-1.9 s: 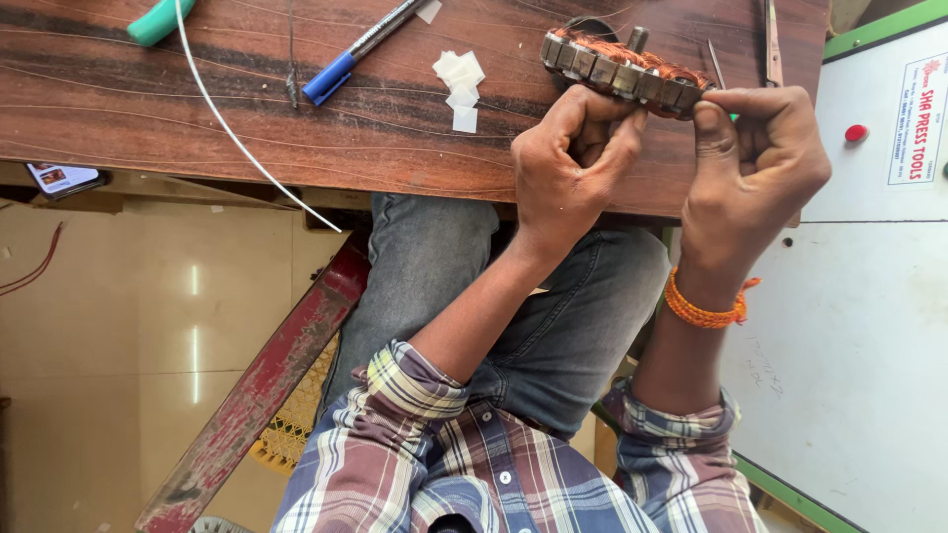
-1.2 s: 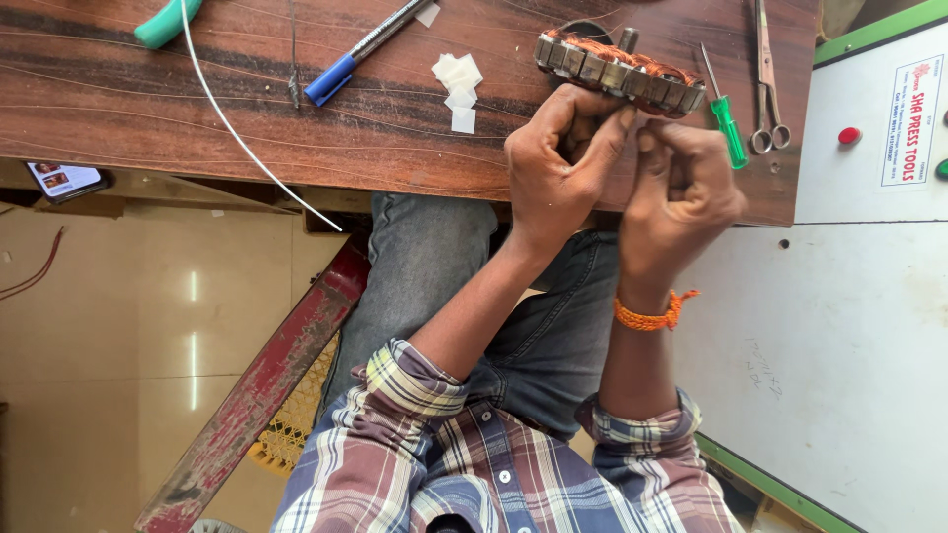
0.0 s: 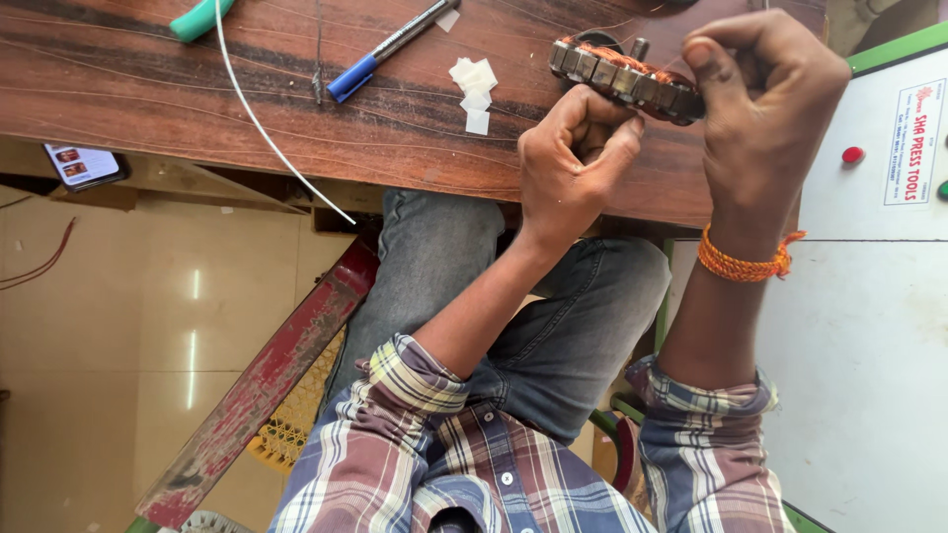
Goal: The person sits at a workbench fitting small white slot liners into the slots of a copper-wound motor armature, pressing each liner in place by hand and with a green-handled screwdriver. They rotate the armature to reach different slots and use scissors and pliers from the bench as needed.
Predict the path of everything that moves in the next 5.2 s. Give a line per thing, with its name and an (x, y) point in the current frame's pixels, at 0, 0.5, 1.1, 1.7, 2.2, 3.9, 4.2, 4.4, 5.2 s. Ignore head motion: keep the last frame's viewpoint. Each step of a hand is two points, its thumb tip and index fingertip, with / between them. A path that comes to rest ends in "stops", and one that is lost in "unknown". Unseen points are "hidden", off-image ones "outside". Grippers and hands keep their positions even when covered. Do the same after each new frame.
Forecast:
blue-capped pen: (390, 47) (390, 47) (390, 47) (390, 47) (390, 47) (390, 47) (390, 47) (390, 47) (433, 5)
left hand: (634, 122)/(623, 131) (636, 123)/(632, 116) (655, 143)/(646, 134) (638, 115)/(632, 124) (637, 120)/(632, 127) (639, 146)/(615, 146) (637, 137)/(623, 124) (642, 138)/(632, 134) (435, 51)/(417, 4)
right hand: (685, 31)/(699, 43) (684, 140)/(694, 144) (678, 153)/(691, 155) (687, 33)/(706, 49) (681, 135)/(690, 143) unknown

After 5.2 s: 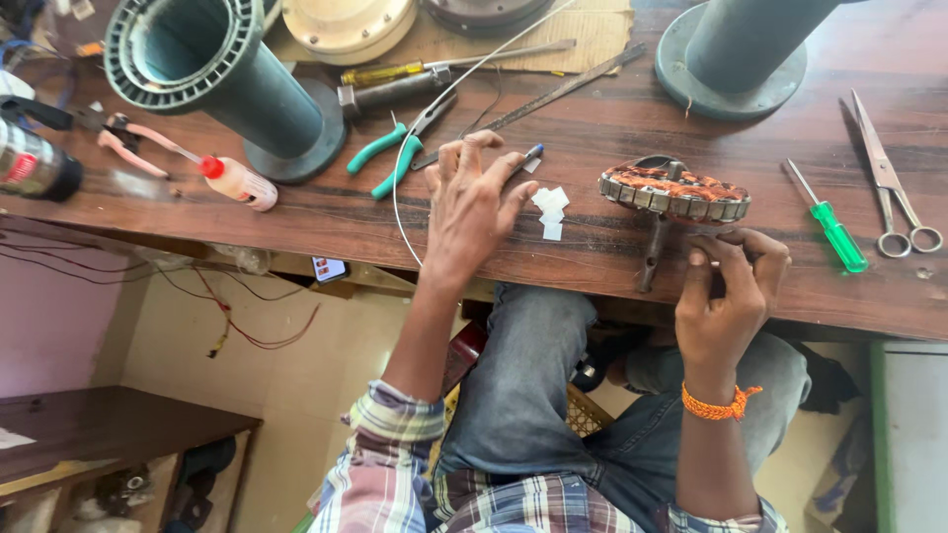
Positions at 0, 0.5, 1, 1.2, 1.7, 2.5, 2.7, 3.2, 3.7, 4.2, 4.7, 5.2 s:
steel scissors: (884, 175) (884, 175) (887, 205) (908, 253) (911, 417) (727, 403) (721, 405) (679, 407) (678, 409) (675, 412) (668, 404) (758, 394)
small white slot liner: (532, 164) (524, 166) (511, 222) (510, 262) (540, 298) (692, 350) (704, 368) (694, 353) (688, 349) (683, 346) (675, 344) (687, 339)
blue-capped pen: (521, 158) (491, 125) (471, 161) stops
left hand: (528, 185)/(514, 158) (515, 188)/(513, 165) (514, 271)/(497, 219) (506, 298)/(505, 260) (534, 297)/(531, 289) (682, 342)/(692, 343) (688, 361)/(694, 358) (682, 346)/(684, 351) (679, 342)/(680, 347) (673, 339)/(674, 343) (667, 335)/(664, 341) (677, 343)/(676, 341)
right hand: (699, 253)/(701, 240) (840, 276)/(854, 249) (898, 264)/(921, 251) (901, 328)/outside (855, 408)/(874, 366) (663, 424)/(655, 404) (664, 438)/(663, 417) (651, 490)/(637, 433) (652, 498)/(637, 444) (655, 500)/(634, 443) (651, 488)/(646, 456) (688, 455)/(682, 423)

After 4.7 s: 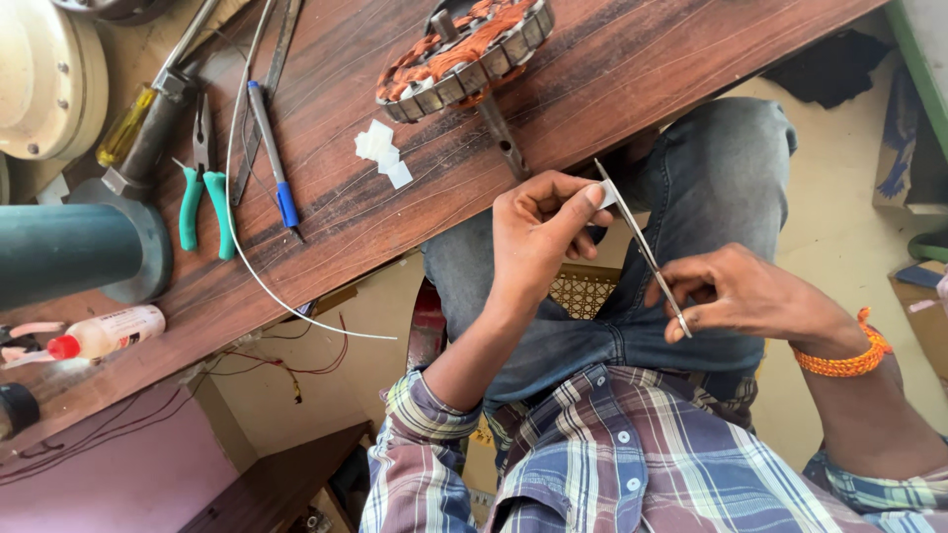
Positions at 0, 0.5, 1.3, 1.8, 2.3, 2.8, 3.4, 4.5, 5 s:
steel scissors: (643, 247) (727, 178) (683, 216) (657, 239) (633, 253) (651, 242) (726, 150) (605, 13) (605, 13)
small white slot liner: (606, 194) (605, 190) (626, 239) (604, 209) (612, 206) (617, 200) (628, 191) (541, 194) (478, 195)
left hand: (593, 190)/(598, 193) (598, 202)/(601, 194) (612, 244)/(622, 229) (590, 212)/(596, 197) (597, 205)/(601, 198) (604, 201)/(609, 197) (603, 198)/(626, 171) (514, 203)/(514, 192) (470, 203)/(455, 192)
right hand: (665, 337)/(652, 303) (689, 282)/(672, 250) (676, 305)/(653, 267) (648, 347)/(623, 280) (640, 355)/(615, 288) (654, 335)/(633, 286) (735, 241)/(719, 185) (561, 202)/(565, 176) (495, 190)/(486, 185)

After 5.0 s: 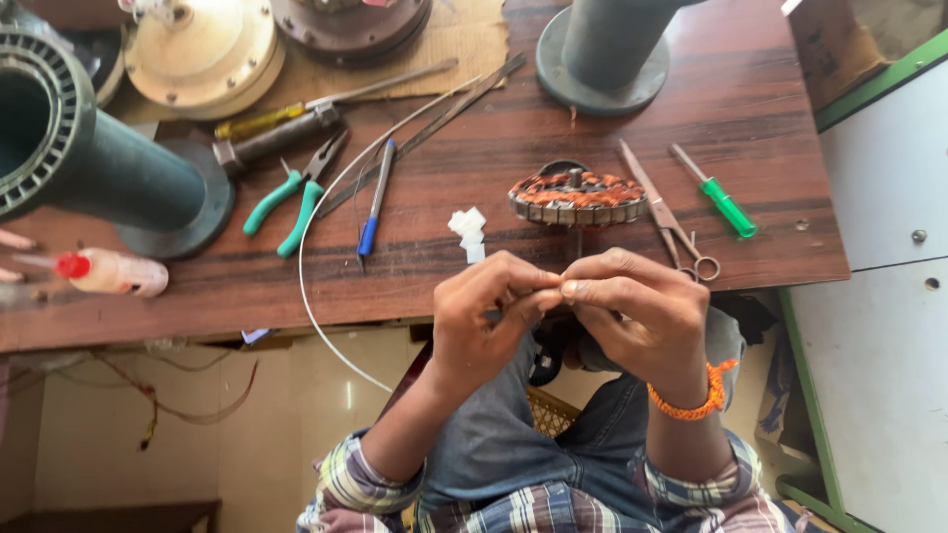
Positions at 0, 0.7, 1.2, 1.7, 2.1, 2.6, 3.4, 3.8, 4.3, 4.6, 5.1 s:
small white slot liner: (563, 289) (577, 306) (576, 295) (555, 276) (575, 282) (595, 291) hidden hidden (639, 289) (628, 296) (607, 293)
left hand: (554, 292)/(549, 280) (570, 315)/(569, 297) (571, 299)/(560, 293) (546, 280)/(540, 275) (567, 291)/(563, 274) (572, 298)/(595, 267) (614, 297)/(608, 275) (621, 303)/(614, 288) (620, 299)/(624, 285) (615, 307)/(611, 292) (594, 299)/(586, 294)
right hand: (571, 291)/(575, 284) (578, 302)/(594, 292) (575, 295)/(587, 279) (565, 268)/(567, 264) (583, 279)/(583, 271) (599, 302)/(628, 260) (634, 276)/(657, 280) (637, 284)/(661, 283) (651, 282)/(657, 286) (633, 289)/(646, 291) (608, 283)/(617, 284)

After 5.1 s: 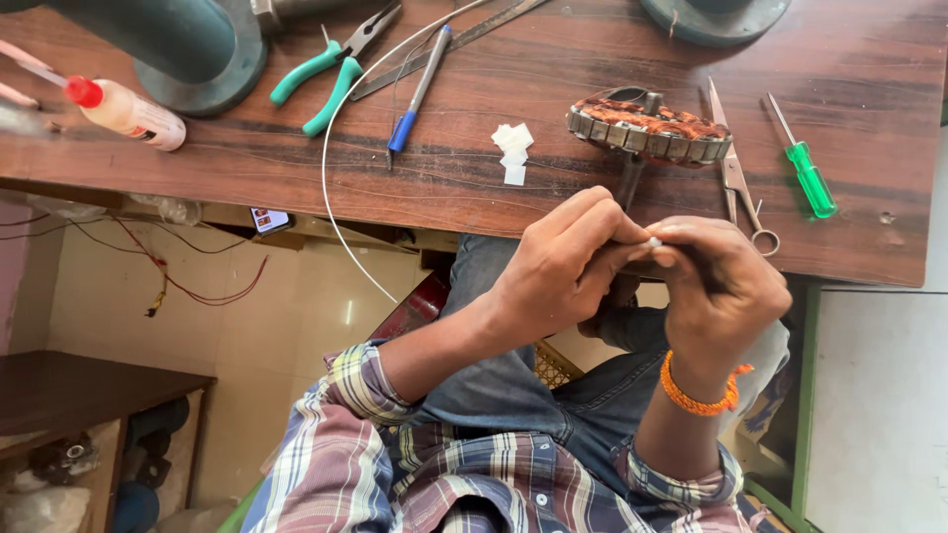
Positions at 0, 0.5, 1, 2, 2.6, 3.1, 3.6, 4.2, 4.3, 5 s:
copper-wound motor armature: (649, 130) (649, 130) (649, 130) (649, 130) (649, 130) (649, 130) (664, 139) (667, 147) (670, 149) (659, 138)
green-handled screwdriver: (800, 155) (800, 155) (800, 155) (800, 155) (904, 175) (775, 359) (810, 217) (767, 231) (763, 232) (802, 213)
small white slot liner: (653, 243) (634, 248) (635, 271) (779, 175) hidden hidden hidden hidden hidden hidden
left hand: (639, 245)/(632, 238) (623, 248)/(621, 233) (626, 285)/(643, 254) (645, 288)/(659, 249) (627, 282)/(646, 256) (678, 331)/(689, 312) (672, 174)/(703, 114) (677, 175)/(713, 119) (675, 176)/(713, 119) (658, 183)/(668, 117)
right hand: (655, 234)/(664, 237) (629, 245)/(655, 234) (655, 267)/(649, 258) (784, 180)/(798, 181) (896, 199)/(929, 191) (752, 379)/(779, 337) (766, 214)/(796, 193) (722, 203)/(750, 190) (715, 210)/(748, 197) (780, 222)/(804, 190)

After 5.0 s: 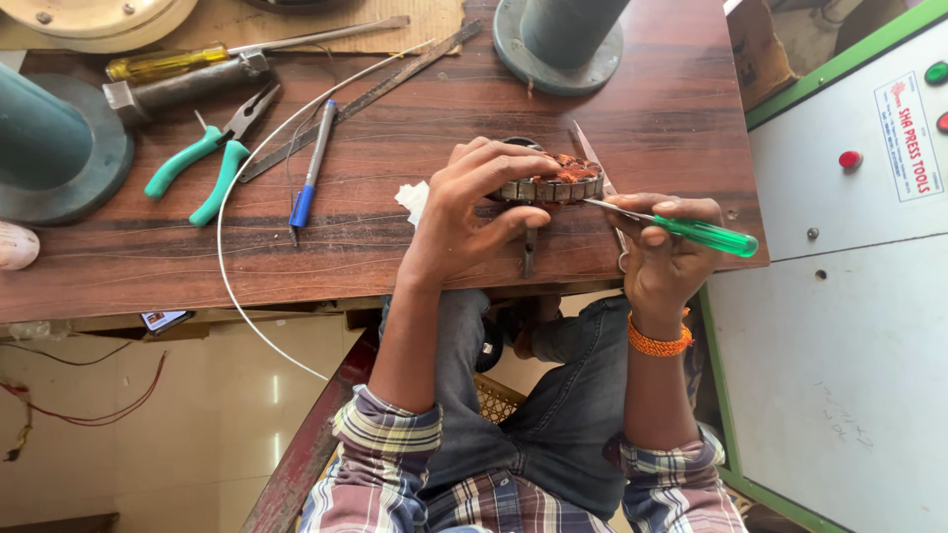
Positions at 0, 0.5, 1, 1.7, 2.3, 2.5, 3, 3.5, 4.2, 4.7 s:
green-handled screwdriver: (671, 225) (651, 242) (632, 257) (690, 181) (682, 189) (671, 197) (659, 158) (650, 197) (652, 155) (657, 216)
left hand: (552, 220)/(548, 163) (556, 214)/(564, 160) (557, 209)/(567, 146) (577, 218)/(574, 148) (567, 227)/(585, 165) (568, 224)/(578, 161) (567, 223)/(579, 154) (567, 220)/(574, 169) (561, 221)/(569, 165) (563, 223)/(579, 172)
right hand: (657, 236)/(668, 205) (620, 236)/(636, 218) (606, 238)/(626, 223) (677, 189)/(673, 168) (663, 195)/(669, 177) (642, 206)/(652, 184) (627, 176)/(634, 142) (622, 199)/(636, 175) (618, 174)/(629, 155) (627, 218)/(643, 199)

